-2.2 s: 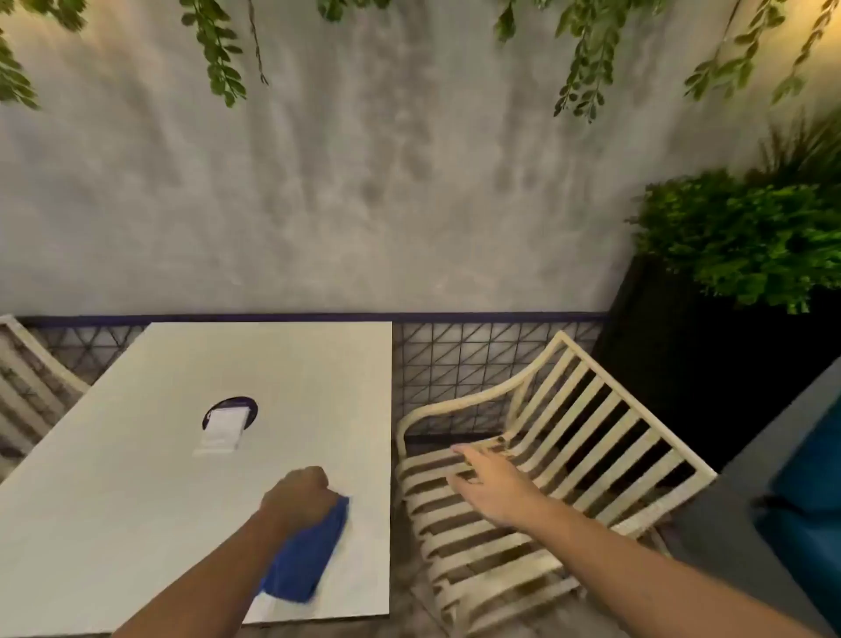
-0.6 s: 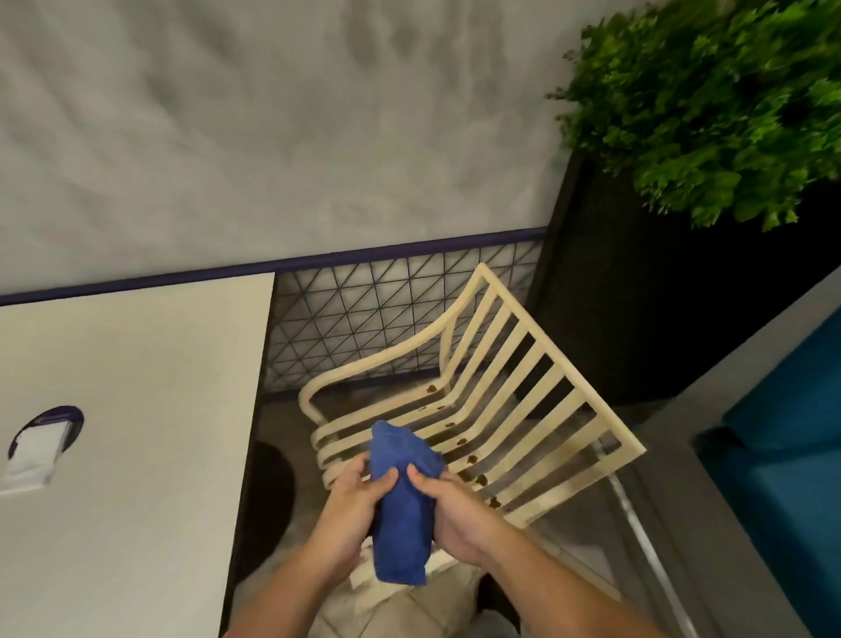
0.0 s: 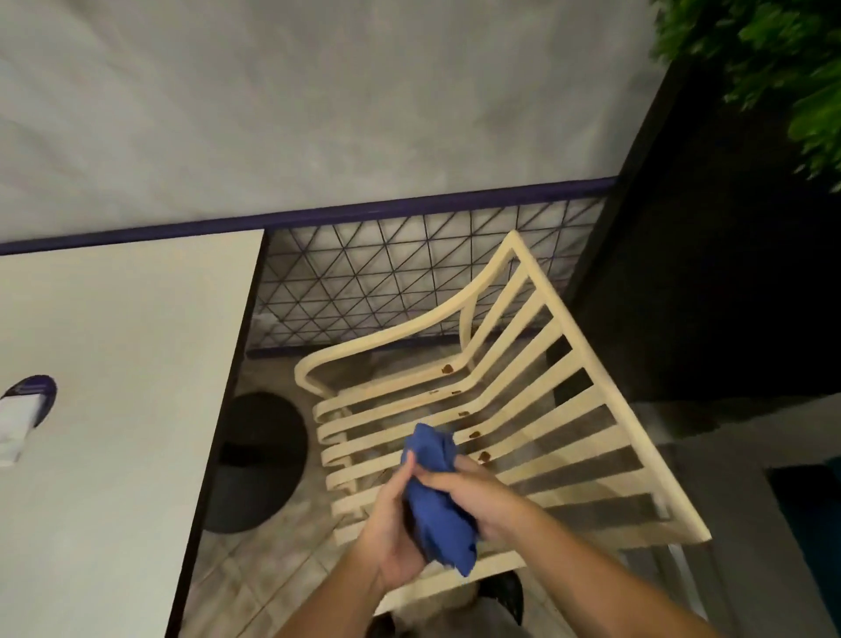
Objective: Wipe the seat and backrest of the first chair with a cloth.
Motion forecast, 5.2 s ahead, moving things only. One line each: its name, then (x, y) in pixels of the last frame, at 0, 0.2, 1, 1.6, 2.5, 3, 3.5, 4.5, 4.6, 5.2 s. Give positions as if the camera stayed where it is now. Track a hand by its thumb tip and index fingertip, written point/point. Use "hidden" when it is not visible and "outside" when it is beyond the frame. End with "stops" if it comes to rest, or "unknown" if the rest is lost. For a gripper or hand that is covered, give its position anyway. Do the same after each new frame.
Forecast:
blue cloth: (438, 502) (415, 469) (385, 473) (404, 533) (426, 527) (419, 537) (476, 511) (496, 510) (496, 509) (455, 526)
left hand: (424, 463)/(453, 477) (418, 450)/(430, 450) (368, 500)/(365, 495) (386, 593)/(413, 563) (403, 570)/(438, 545) (387, 571)/(423, 543) (452, 571)/(481, 535) (467, 551)/(489, 530) (464, 552)/(487, 531) (427, 564)/(456, 529)
right hand: (410, 478)/(413, 474) (409, 448)/(415, 443) (464, 512)/(477, 519) (459, 515)/(475, 520) (457, 519)/(468, 525) (458, 523)/(472, 537) (462, 519)/(472, 537) (465, 516)/(477, 537) (465, 517)/(477, 538) (461, 516)/(472, 530)

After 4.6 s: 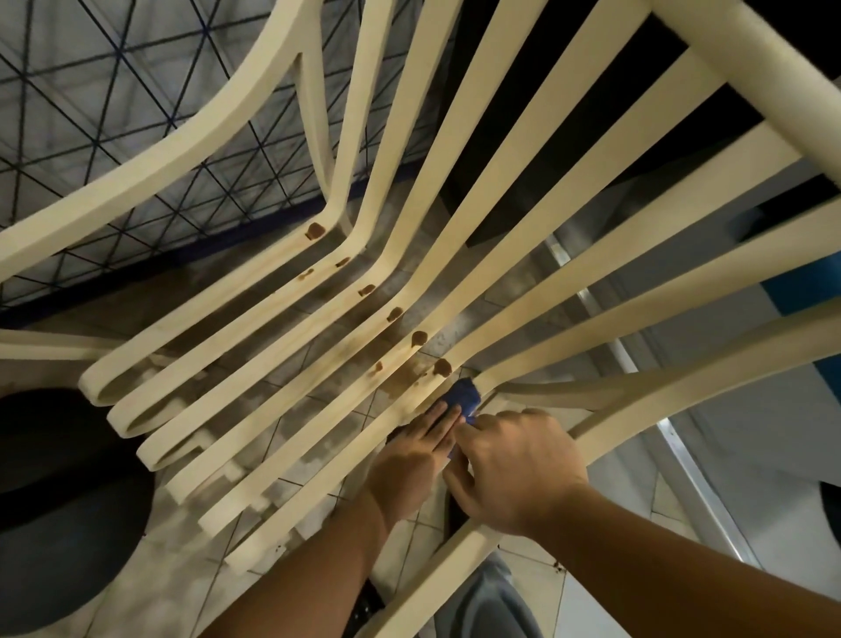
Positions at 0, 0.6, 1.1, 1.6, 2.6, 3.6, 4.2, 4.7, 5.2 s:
blue cloth: (457, 400) (411, 448) (440, 422) (390, 473) (386, 474) (459, 396) (373, 488) (385, 480) (398, 472)
left hand: (436, 475)/(457, 434) (392, 517)/(415, 453) (417, 501)/(437, 447) (354, 544)/(388, 480) (356, 548)/(383, 493) (449, 459)/(463, 420) (342, 544)/(373, 493) unknown
right hand: (448, 448)/(476, 468) (447, 454)/(463, 459) (449, 449)/(465, 464) (440, 450)/(465, 461) (438, 459)/(458, 459) (441, 453)/(463, 460) (437, 453)/(458, 452) (436, 450)/(456, 443) (434, 455)/(464, 451)

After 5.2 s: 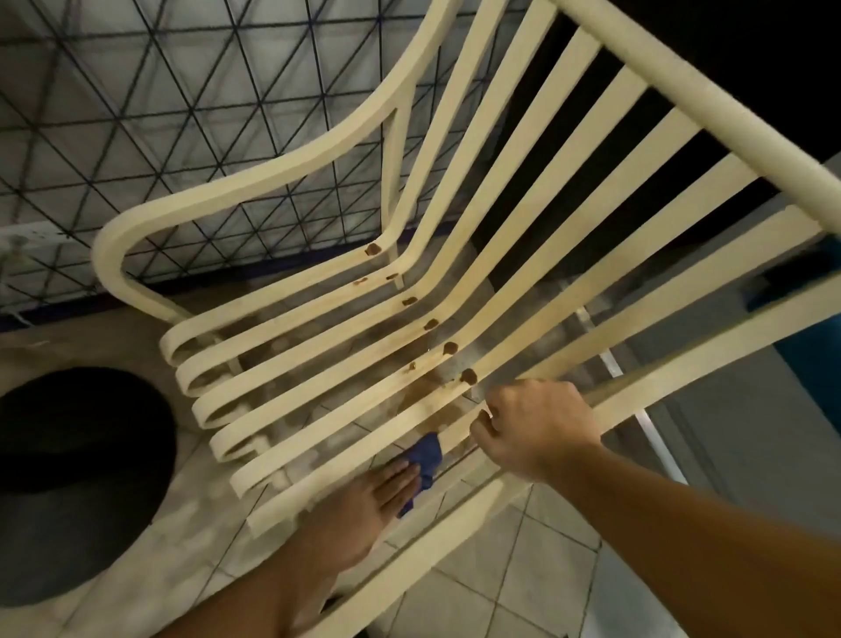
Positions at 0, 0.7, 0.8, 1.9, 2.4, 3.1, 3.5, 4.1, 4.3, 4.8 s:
blue cloth: (419, 463) (419, 459) (440, 449) (406, 474) (425, 458) (450, 437) (382, 498) (334, 441) (339, 444) (339, 460)
left hand: (379, 512)/(413, 474) (361, 523)/(387, 485) (392, 493)/(425, 457) (353, 543)/(390, 491) unknown
right hand: (466, 409)/(491, 416) (466, 404)/(493, 408) (466, 403)/(494, 409) (471, 400)/(488, 408) stops

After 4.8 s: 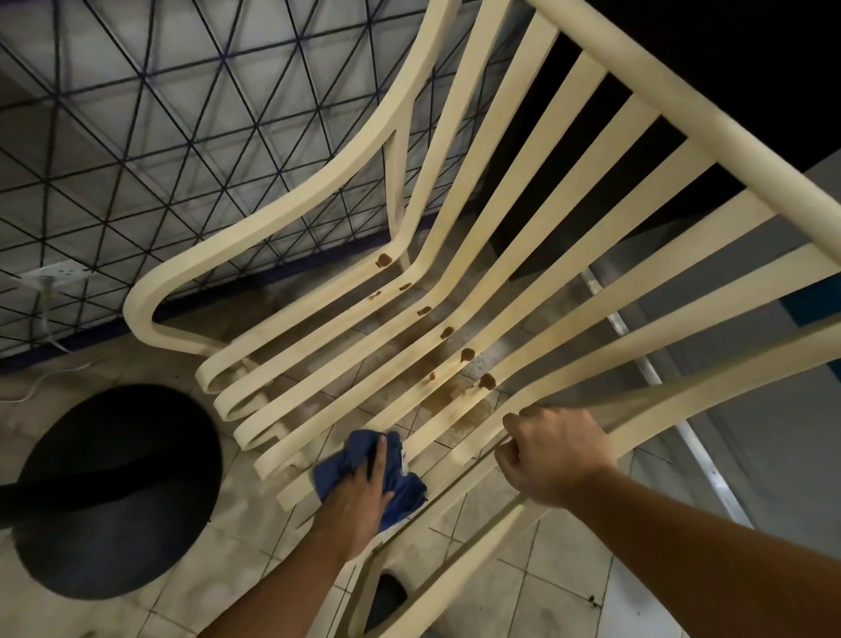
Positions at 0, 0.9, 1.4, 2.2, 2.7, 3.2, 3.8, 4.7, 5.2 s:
blue cloth: (371, 476) (401, 459) (449, 429) (386, 476) (445, 422) (476, 399) (403, 464) (475, 399) (412, 457)
left hand: (389, 492)/(376, 436) (372, 504)/(403, 444) (419, 467)/(452, 407) (351, 542)/(383, 458) (419, 472)/(451, 407) (459, 425)/(483, 381) (369, 532)/(405, 443) (448, 453)/(472, 384) (373, 515)/(407, 441)

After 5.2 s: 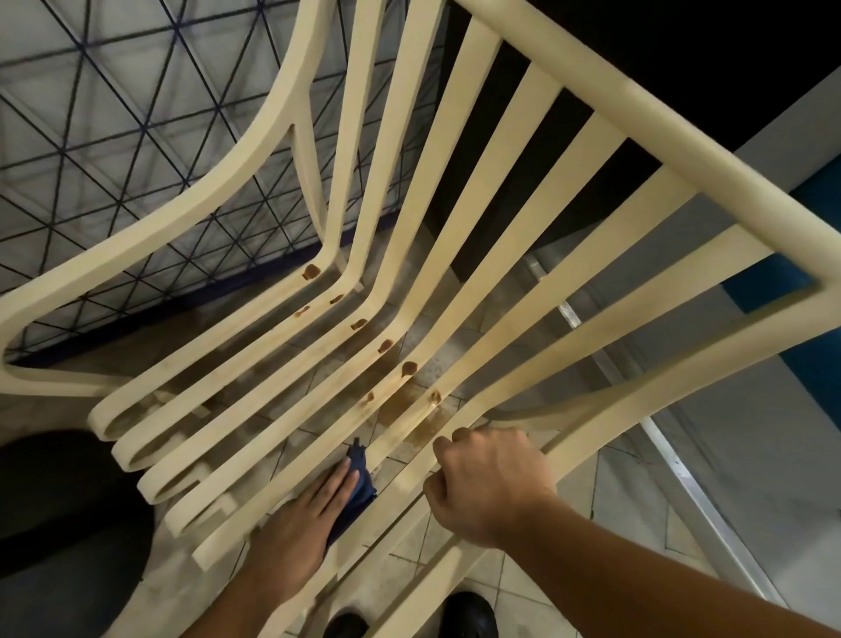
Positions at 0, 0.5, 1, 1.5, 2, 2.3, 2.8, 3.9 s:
blue cloth: (353, 489) (388, 456) (407, 436) (347, 481) (312, 534) (332, 511) (350, 503) (375, 465)
left hand: (311, 561)/(345, 472) (360, 513)/(387, 436) (400, 436)/(385, 428) (340, 494)/(352, 498) (307, 488)/(326, 496) (307, 457)/(309, 465) (354, 523)/(347, 510) (357, 534)/(377, 472)

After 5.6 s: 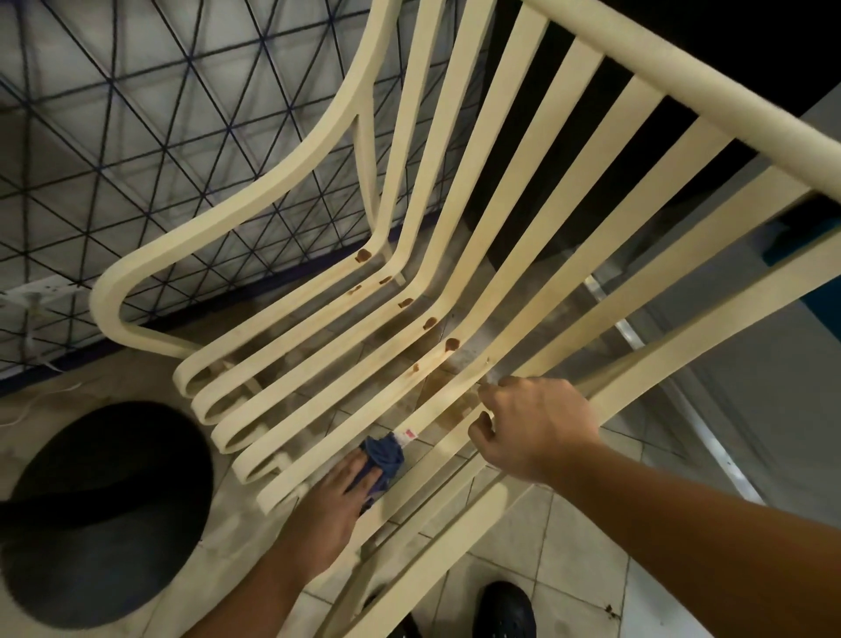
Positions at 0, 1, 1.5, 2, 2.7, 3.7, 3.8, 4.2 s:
blue cloth: (380, 462) hidden hidden (437, 416) (361, 499) (376, 527) (371, 517) (352, 507)
right hand: (470, 407)/(487, 407) (468, 408)/(501, 420) (471, 406)/(509, 421) (471, 408)/(503, 426) (472, 416)/(484, 399) (366, 525)/(361, 483) (379, 527)/(373, 481) (404, 444)/(399, 439)

